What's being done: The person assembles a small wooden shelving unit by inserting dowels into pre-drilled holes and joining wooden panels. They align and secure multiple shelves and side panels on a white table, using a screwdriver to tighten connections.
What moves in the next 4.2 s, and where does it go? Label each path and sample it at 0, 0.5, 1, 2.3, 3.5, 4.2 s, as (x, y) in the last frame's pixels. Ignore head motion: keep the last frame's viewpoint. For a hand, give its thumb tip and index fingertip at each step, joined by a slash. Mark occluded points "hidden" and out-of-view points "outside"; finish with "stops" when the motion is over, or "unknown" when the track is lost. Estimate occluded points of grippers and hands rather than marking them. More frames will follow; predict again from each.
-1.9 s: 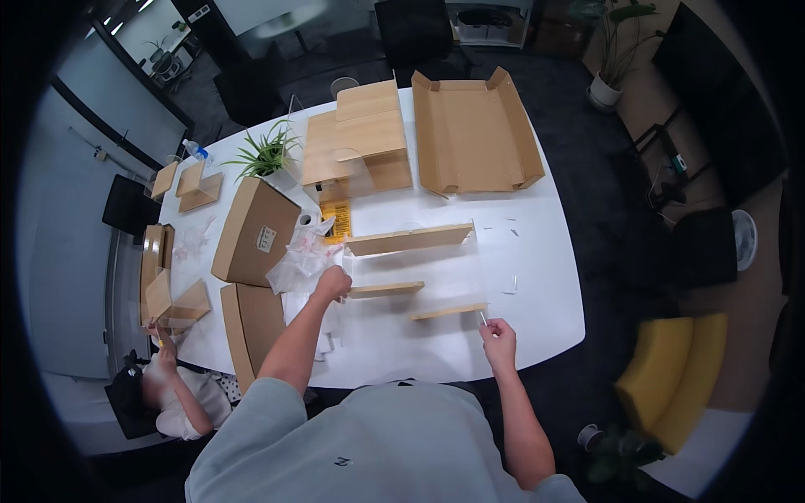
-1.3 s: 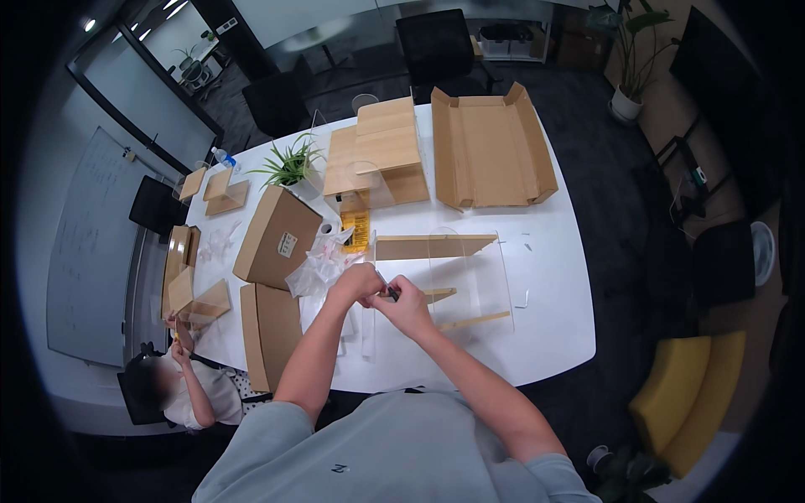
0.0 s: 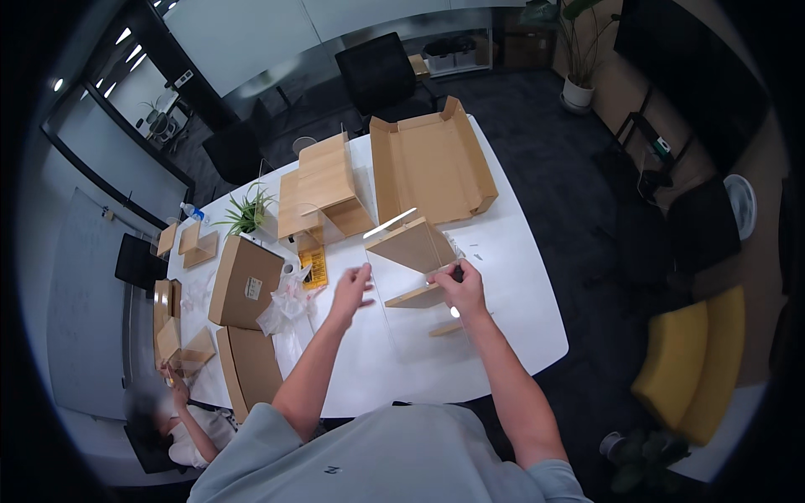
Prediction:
small wooden shelf unit with clear acrylic sides: (419, 277) (431, 281) (410, 287) (423, 293) (417, 293) (410, 294)
small black-handled screwdriver: (457, 268) (483, 270) (463, 273) (474, 269) (434, 211) (393, 230)
left hand: (366, 264)/(368, 272) (403, 275)/(418, 288) (384, 282)/(399, 296) (386, 244)/(396, 250) (392, 241)/(403, 241) (399, 230)/(411, 233)
right hand: (435, 274)/(446, 276) (464, 272)/(469, 272) (447, 277)/(452, 279) (457, 271)/(464, 280) (439, 212)/(441, 212) (398, 231)/(398, 229)

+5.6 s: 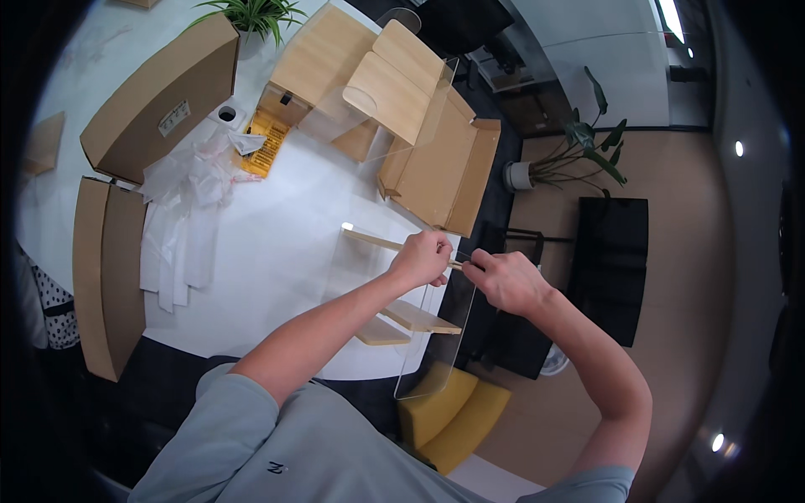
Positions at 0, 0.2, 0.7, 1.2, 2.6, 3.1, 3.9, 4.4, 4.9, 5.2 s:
right hand: (482, 278)/(479, 272) (479, 269)/(471, 263) (481, 277)/(479, 272) (476, 270)/(473, 264) (477, 271)/(478, 266) (473, 265)/(469, 259) (476, 272)/(473, 266) (479, 274)/(475, 268) (473, 272)/(474, 269) (468, 266)/(464, 265)

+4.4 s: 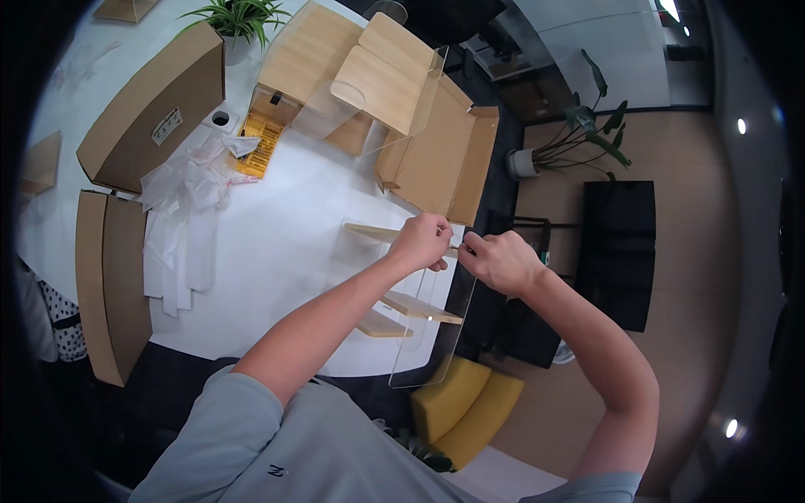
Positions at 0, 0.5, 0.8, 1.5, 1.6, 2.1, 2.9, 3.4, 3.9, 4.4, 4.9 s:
small black-handled screwdriver: (462, 248) (458, 246) (463, 250) (463, 249) (462, 249) (475, 239) (482, 261) (482, 263) (481, 260) (485, 256) (484, 253)
right hand: (479, 262)/(474, 256) (472, 260)/(473, 257) (467, 254)/(463, 253) (470, 254)/(464, 248) (472, 255)/(467, 250) (484, 246)/(478, 242) (491, 267)/(483, 262) (492, 271)/(484, 266) (489, 270)/(491, 267) (490, 260)/(482, 256) (488, 258)/(484, 252)

